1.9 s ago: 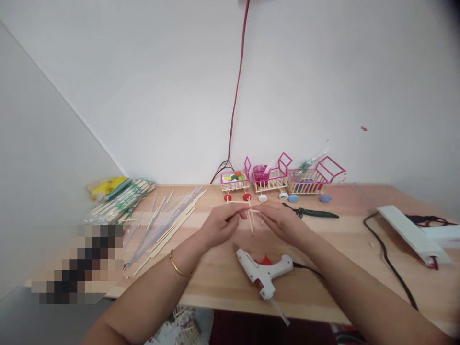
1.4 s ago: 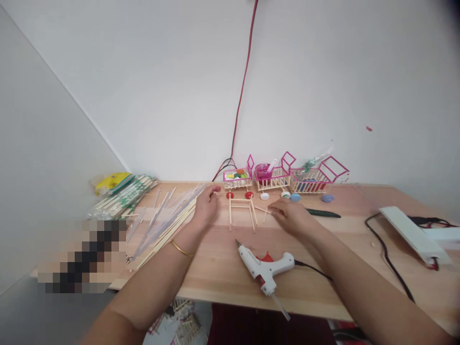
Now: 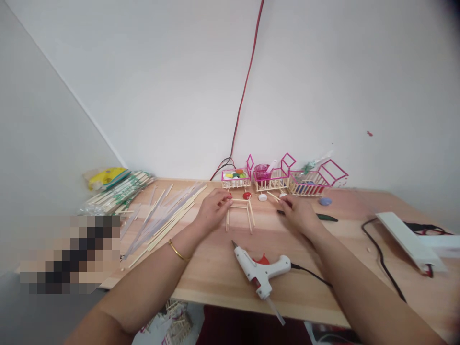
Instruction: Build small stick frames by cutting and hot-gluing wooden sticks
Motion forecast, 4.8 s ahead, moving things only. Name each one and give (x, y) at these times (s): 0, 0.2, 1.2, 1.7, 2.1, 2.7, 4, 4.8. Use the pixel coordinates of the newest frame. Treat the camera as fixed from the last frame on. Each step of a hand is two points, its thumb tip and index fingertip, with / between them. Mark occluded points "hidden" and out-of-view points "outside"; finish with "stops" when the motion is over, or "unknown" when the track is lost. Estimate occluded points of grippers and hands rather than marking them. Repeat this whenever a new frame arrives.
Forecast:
wooden stick frame: (240, 209) (240, 209) (241, 212) (243, 202) stops
short wooden stick: (274, 196) (274, 194) (260, 222) (268, 204) (272, 199) (265, 208) (271, 199) (275, 199)
left hand: (232, 201)/(235, 198) (228, 199)/(232, 198) (231, 226)/(237, 229) (241, 221)/(242, 220) (243, 218)/(244, 212) (245, 214)/(246, 211) (244, 228)/(249, 225) (244, 220)/(247, 217)
right hand: (282, 201)/(279, 205) (279, 199)/(275, 199) (262, 232)/(263, 228) (265, 214)/(266, 216) (266, 206)/(269, 198) (263, 210)/(265, 216) (271, 201)/(271, 204) (272, 200)/(274, 204)

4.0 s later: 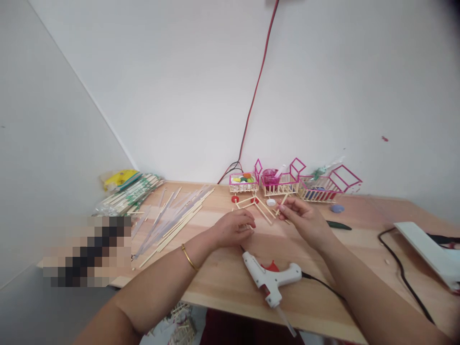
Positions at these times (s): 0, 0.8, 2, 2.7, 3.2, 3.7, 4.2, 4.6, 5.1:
short wooden stick: (281, 204) (284, 204) (275, 223) (287, 237) stops
left hand: (253, 233)/(257, 230) (253, 224)/(256, 221) (252, 221)/(255, 217) (245, 220)/(253, 216) (223, 203)/(225, 202) (226, 213)/(225, 217) (223, 198)/(225, 194) (224, 205)/(227, 200) (206, 196)/(206, 194)
right hand: (280, 206)/(280, 209) (281, 206)/(283, 209) (271, 223)/(276, 222) (283, 230)/(282, 221) (280, 217)/(282, 219) (277, 217)/(278, 219) (291, 202)/(291, 203) (289, 204)/(289, 207) (288, 206)/(287, 209)

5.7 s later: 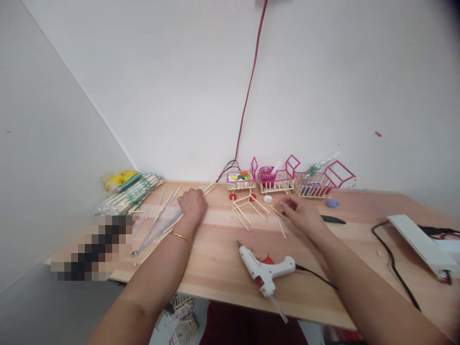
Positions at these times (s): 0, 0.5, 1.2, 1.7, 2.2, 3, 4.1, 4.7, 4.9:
wooden stick frame: (248, 208) (248, 208) (249, 205) (253, 200) (247, 193) (243, 182) (230, 197) (239, 203) (240, 206)
long wooden stick: (202, 195) (269, 208) (290, 206) (297, 200) (285, 204) (278, 208) (274, 205) (268, 213) (269, 210)
left hand: (201, 192)/(201, 195) (248, 212)/(254, 206) (250, 224)/(253, 221) (248, 211)/(248, 210) (239, 203)/(238, 205) (241, 209)/(242, 205) (249, 211)/(249, 212) (263, 226)/(265, 225) (264, 233)/(268, 221)
right hand: (281, 203)/(281, 204) (272, 211)/(266, 203) (289, 196)/(289, 201) (294, 194)/(295, 196) (280, 200)/(283, 210) (273, 210)/(274, 216) (275, 204)/(268, 202) (259, 217)/(257, 210) (260, 213)/(260, 210)

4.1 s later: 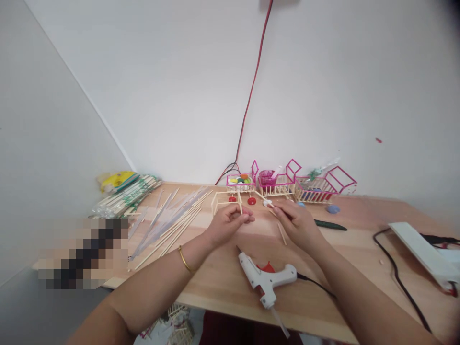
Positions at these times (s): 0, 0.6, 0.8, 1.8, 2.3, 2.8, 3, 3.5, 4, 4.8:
wooden stick frame: (229, 201) (239, 207) (239, 211) (244, 212) (243, 225) (243, 228) (243, 228) (244, 227) (243, 227) (248, 211)
long wooden stick: (275, 210) (268, 218) (269, 215) (274, 224) (266, 222) (265, 224) (266, 223) (267, 222) (266, 221) (277, 218)
left hand: (250, 216)/(249, 217) (263, 232)/(266, 231) (264, 239)/(268, 226) (256, 222)/(266, 217) (256, 223)/(260, 220) (258, 225)/(262, 222) (258, 223)/(262, 221) (258, 222)/(260, 218) (256, 220)/(261, 219) (237, 218)/(243, 196)
right hand: (276, 209)/(268, 207) (259, 222)/(257, 214) (261, 218)/(260, 215) (261, 225)/(262, 223) (258, 225)/(256, 224) (258, 225)/(253, 225) (258, 225)/(254, 225) (258, 223)/(255, 223) (258, 223)/(255, 223) (267, 212)/(268, 215)

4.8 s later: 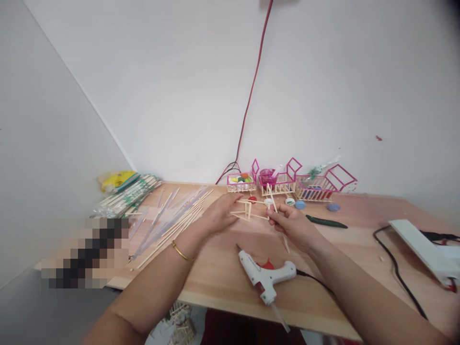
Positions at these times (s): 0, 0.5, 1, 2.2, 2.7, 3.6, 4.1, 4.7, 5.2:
wooden stick frame: (249, 210) (242, 209) (242, 216) (247, 210) (239, 201) (232, 196) stops
white hot glue gun: (265, 277) (265, 277) (265, 277) (265, 277) (262, 277) (294, 217) (290, 218) stops
long wooden stick: (278, 217) (278, 215) (270, 233) stops
left hand: (238, 217)/(244, 195) (234, 204)/(236, 194) (234, 211)/(236, 208) (258, 223)/(256, 223) (247, 211)/(242, 205) (244, 210)/(241, 210) (246, 212)/(244, 211) stops
right hand: (268, 210)/(269, 214) (273, 211)/(267, 211) (269, 215)/(260, 209) (258, 227)/(253, 224) (284, 293)/(264, 270) (282, 228)/(289, 237) (278, 229)/(287, 236) stops

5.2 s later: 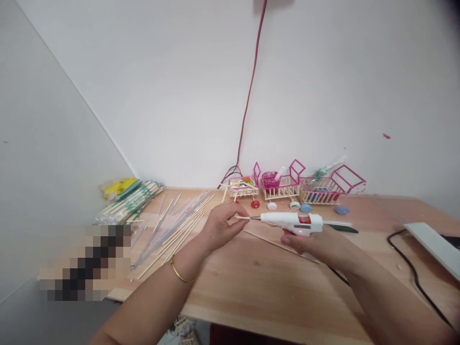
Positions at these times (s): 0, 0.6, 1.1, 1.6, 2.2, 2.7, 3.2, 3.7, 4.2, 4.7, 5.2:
wooden stick frame: (236, 203) (236, 203) (236, 202) (236, 203) (236, 203) (236, 203) (236, 204) (236, 203) (237, 202) (228, 203) (245, 217)
white hot glue gun: (293, 225) (294, 225) (293, 227) (294, 224) (295, 225) (292, 225) (294, 224) (294, 224) (295, 227) (268, 259) (266, 289)
left hand: (247, 219)/(247, 220) (247, 219)/(247, 220) (246, 218)/(247, 217) (246, 218)/(247, 218) (245, 217)/(247, 216) (246, 218)/(247, 217) (245, 219)/(248, 220) (245, 219)/(248, 220) (246, 217)/(246, 217) (236, 205)/(232, 201) (240, 212)/(244, 208)
right hand: (280, 236)/(292, 242) (280, 235)/(291, 242) (281, 238)/(290, 242) (280, 234)/(290, 240) (279, 235)/(291, 240) (279, 233)/(291, 240) (279, 233)/(290, 241) (279, 233)/(290, 240) (279, 236)/(287, 239) (273, 276)/(271, 260) (291, 308)/(272, 281)

